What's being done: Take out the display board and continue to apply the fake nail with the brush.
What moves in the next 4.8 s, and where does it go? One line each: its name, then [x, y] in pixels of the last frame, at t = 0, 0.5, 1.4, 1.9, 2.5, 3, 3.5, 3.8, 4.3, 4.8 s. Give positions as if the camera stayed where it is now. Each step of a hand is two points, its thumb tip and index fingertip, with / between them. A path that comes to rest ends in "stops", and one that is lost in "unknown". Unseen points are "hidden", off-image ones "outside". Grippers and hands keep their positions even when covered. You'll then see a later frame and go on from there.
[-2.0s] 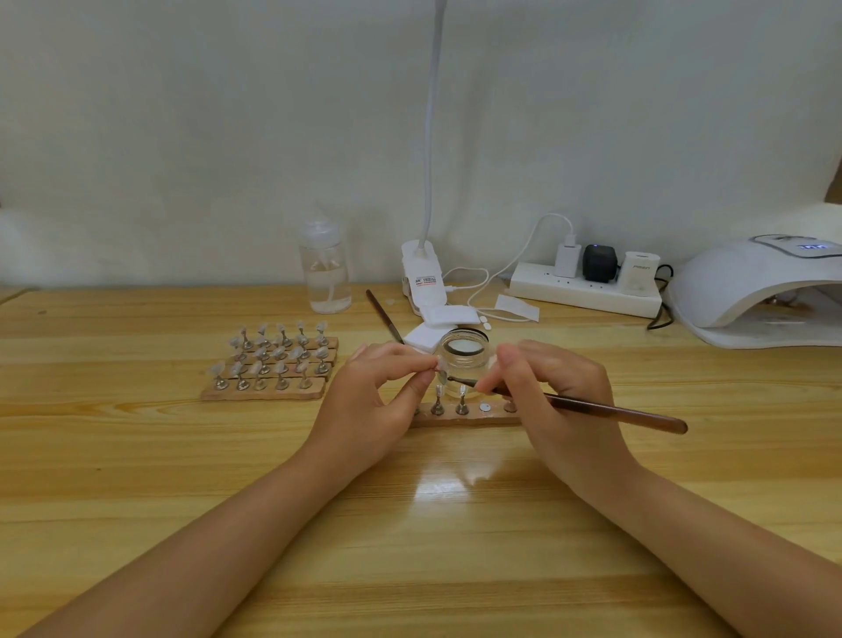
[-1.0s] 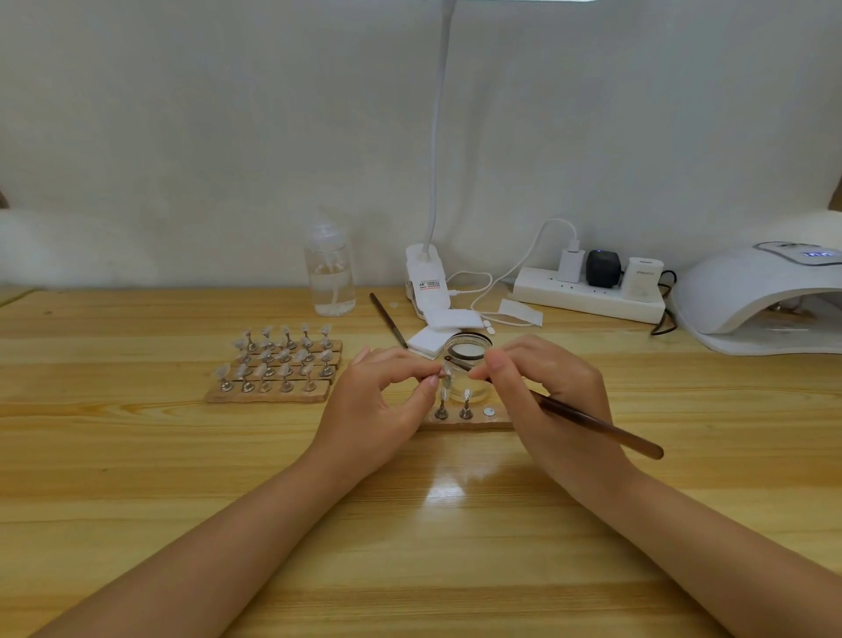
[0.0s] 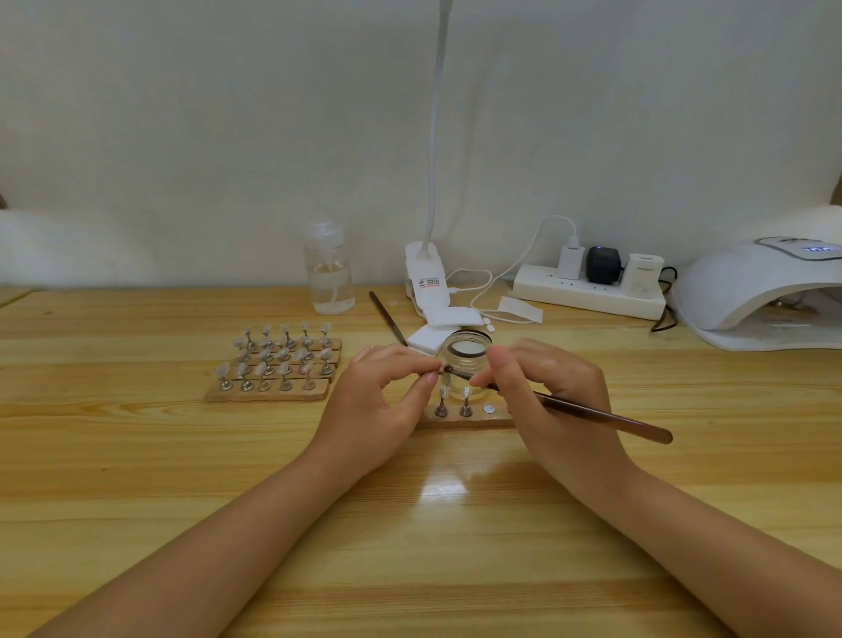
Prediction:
brown nail brush: [560, 404] [562, 397] [564, 396] [578, 396] [578, 407] [568, 405] [563, 401] [572, 407] stops
right hand: [491, 345]/[466, 372] [505, 336]/[473, 364] [497, 334]/[471, 370] [522, 330]/[485, 366] [517, 345]/[480, 389] [506, 345]/[472, 385] [508, 339]/[472, 375] [511, 345]/[476, 389] [503, 342]/[475, 382] [515, 338]/[478, 373]

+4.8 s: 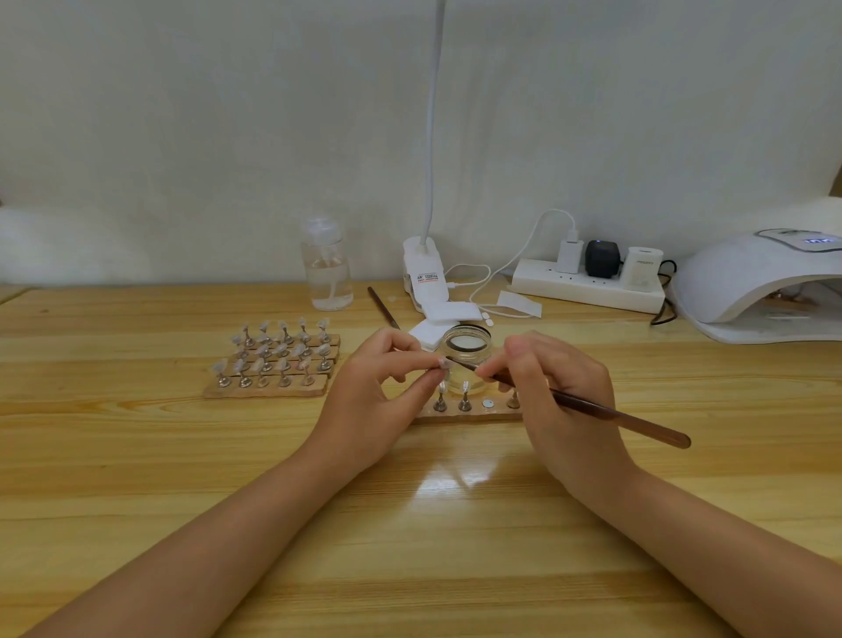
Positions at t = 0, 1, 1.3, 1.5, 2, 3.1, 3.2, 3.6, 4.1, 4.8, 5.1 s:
brown nail brush: [570, 401] [571, 401] [585, 384] [577, 388] [525, 390] [552, 391] [550, 392] [555, 391] [567, 396] [556, 402] [536, 415]
fake nail on metal stand: [445, 370] [442, 365] [442, 363] [449, 367] [461, 373] [493, 390] stops
fake nail on metal stand: [513, 400] [513, 400] [513, 400] [513, 400] [513, 400] [513, 400] [513, 400] [513, 400] [523, 392] [505, 381] [485, 391]
left hand: [443, 373]/[457, 348] [427, 360]/[454, 362] [435, 360]/[459, 352] [442, 367]/[463, 352] [456, 376]/[479, 351] [460, 414]/[457, 368] [458, 413]/[458, 368] [457, 412]/[459, 369] [457, 411]/[459, 370] [481, 404]/[474, 364] [477, 407]/[483, 380]
right hand: [513, 332]/[477, 367] [504, 336]/[471, 377] [545, 312]/[502, 340] [513, 318]/[488, 335] [451, 382]/[460, 344] [485, 392]/[491, 362] [483, 395]/[489, 363] [481, 398]/[496, 364] [499, 395]/[519, 375] [484, 384]/[501, 371] [479, 392]/[489, 384]

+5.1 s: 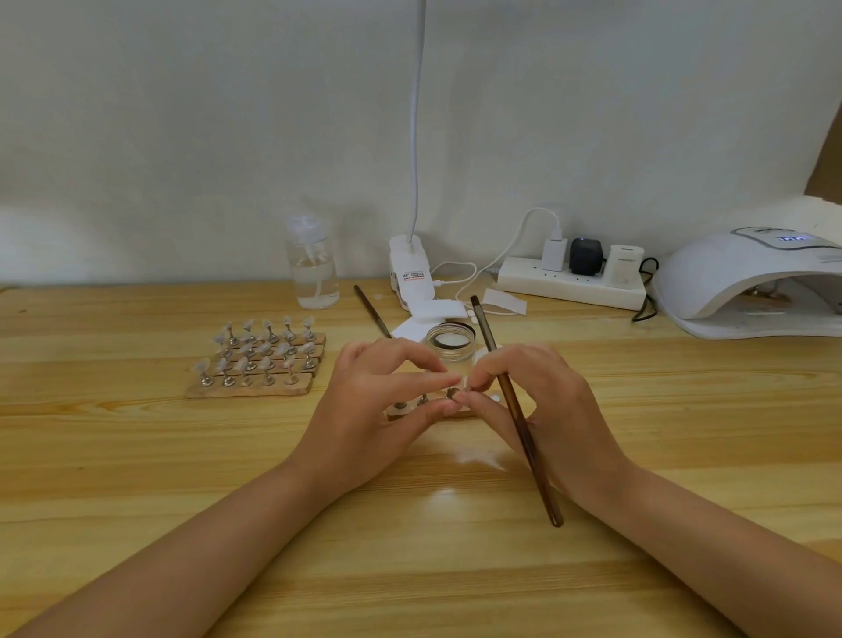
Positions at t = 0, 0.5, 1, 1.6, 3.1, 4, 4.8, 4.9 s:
brown nail brush: [516, 410] [516, 413] [574, 293] [474, 295] [546, 274] [540, 369] stops
fake nail on metal stand: [462, 387] [439, 378] [421, 360] stops
left hand: [459, 403]/[465, 377] [441, 376]/[449, 369] [423, 361]/[434, 346] [419, 362]/[428, 347] stops
right hand: [460, 388]/[470, 380] [458, 390]/[463, 376] [535, 250]/[490, 276] [418, 295]/[455, 315] [498, 252]/[518, 284] [479, 310]/[460, 341] [489, 315]/[459, 359] [495, 310]/[461, 350]

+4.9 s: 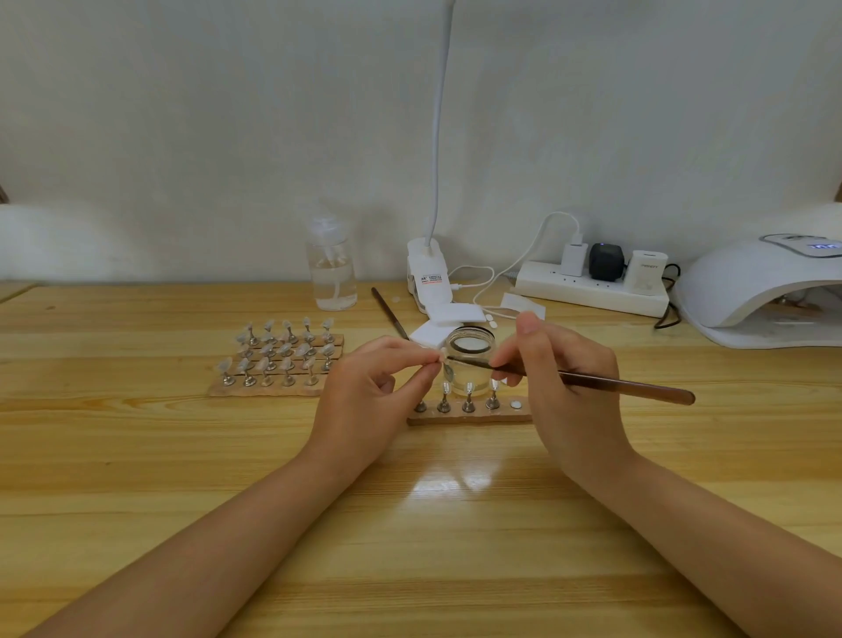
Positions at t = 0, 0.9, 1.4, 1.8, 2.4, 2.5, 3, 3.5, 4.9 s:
right hand: [523, 315]/[487, 356] [525, 306]/[483, 351] [528, 297]/[488, 362] [524, 309]/[482, 357] [521, 305]/[483, 350] [523, 307]/[484, 354] [498, 313]/[481, 350] [505, 317]/[484, 366] [498, 312]/[477, 358]

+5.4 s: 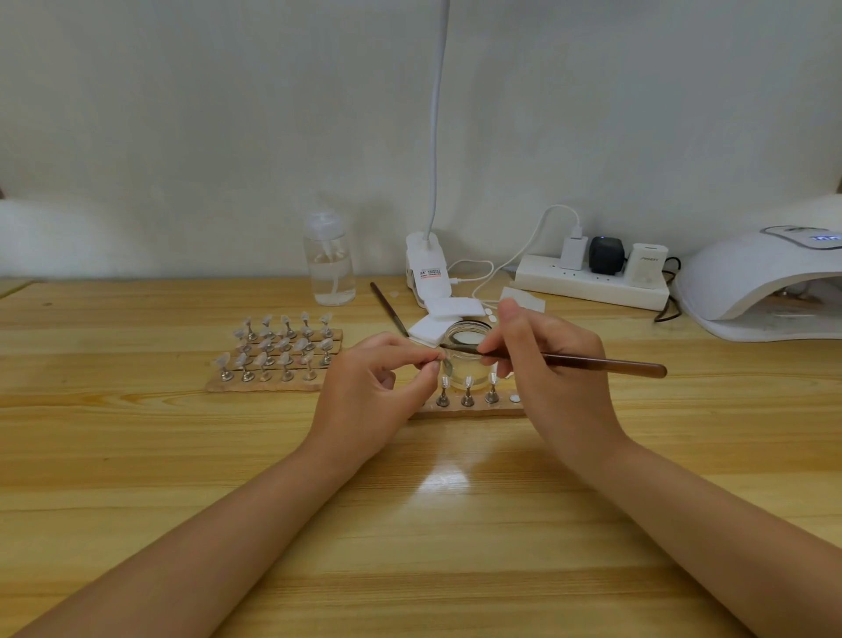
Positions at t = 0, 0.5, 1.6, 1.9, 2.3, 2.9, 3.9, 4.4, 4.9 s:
brown nail brush: [554, 359] [572, 353] [569, 364] [579, 362] [562, 365] [566, 366] [563, 373] [563, 368] [566, 375]
right hand: [502, 303]/[472, 343] [533, 291]/[490, 342] [525, 303]/[484, 359] [533, 290]/[496, 353] [524, 307]/[482, 353] [534, 306]/[485, 353] [525, 311]/[478, 368] [524, 305]/[482, 352] [518, 299]/[480, 367]

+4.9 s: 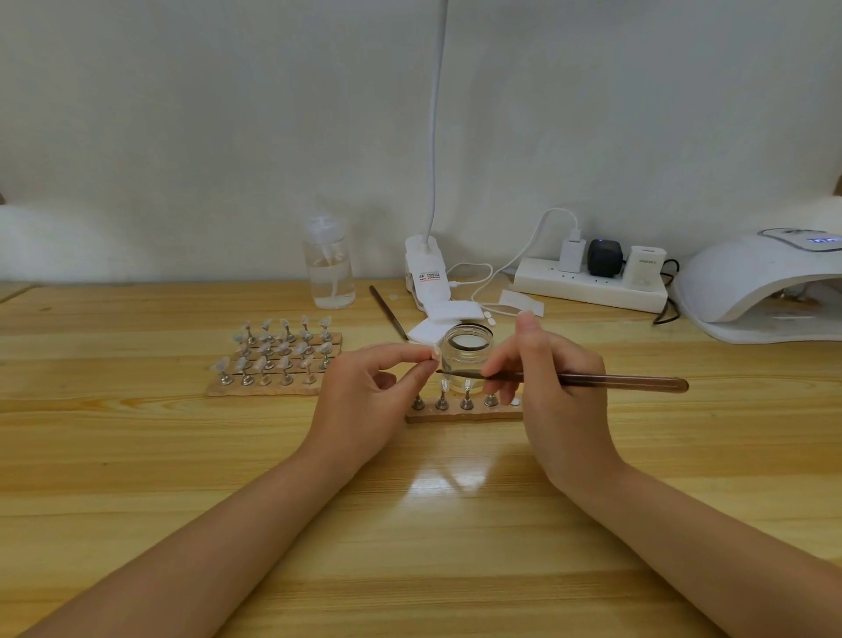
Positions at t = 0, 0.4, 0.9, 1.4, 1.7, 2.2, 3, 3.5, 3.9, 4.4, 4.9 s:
brown nail brush: [564, 379] [553, 374] [560, 369] [580, 361] [581, 356] [508, 378] [582, 376] [574, 386] [594, 386] [552, 405] [546, 414]
fake nail on metal stand: [492, 399] [492, 399] [492, 399] [492, 399] [492, 399] [492, 399] [492, 399] [492, 399] [492, 399] [489, 361] [489, 344]
fake nail on metal stand: [441, 362] [442, 363] [443, 363] [444, 363] [444, 364] [447, 366] [517, 377] [517, 390] [516, 393] [510, 358] [509, 341]
wooden nail display board: [467, 410] [467, 410] [467, 410] [467, 410] [467, 410] [467, 410] [467, 410] [467, 410] [470, 409] [466, 379] [466, 366]
left hand: [434, 360]/[445, 346] [435, 364]/[445, 344] [435, 366]/[449, 346] [434, 367]/[449, 349] [438, 369]/[449, 353] [451, 373]/[461, 355] [468, 410]/[445, 351] [465, 415]/[453, 361] [462, 415]/[448, 373] [454, 391]/[431, 349] [458, 383]/[430, 335]
right hand: [516, 303]/[478, 370] [515, 314]/[474, 358] [519, 302]/[481, 353] [546, 287]/[494, 344] [552, 291]/[489, 334] [439, 377]/[447, 342] [515, 372]/[519, 348] [508, 390]/[513, 359] [544, 358]/[521, 353] [543, 386]/[517, 366] [547, 388]/[511, 376]

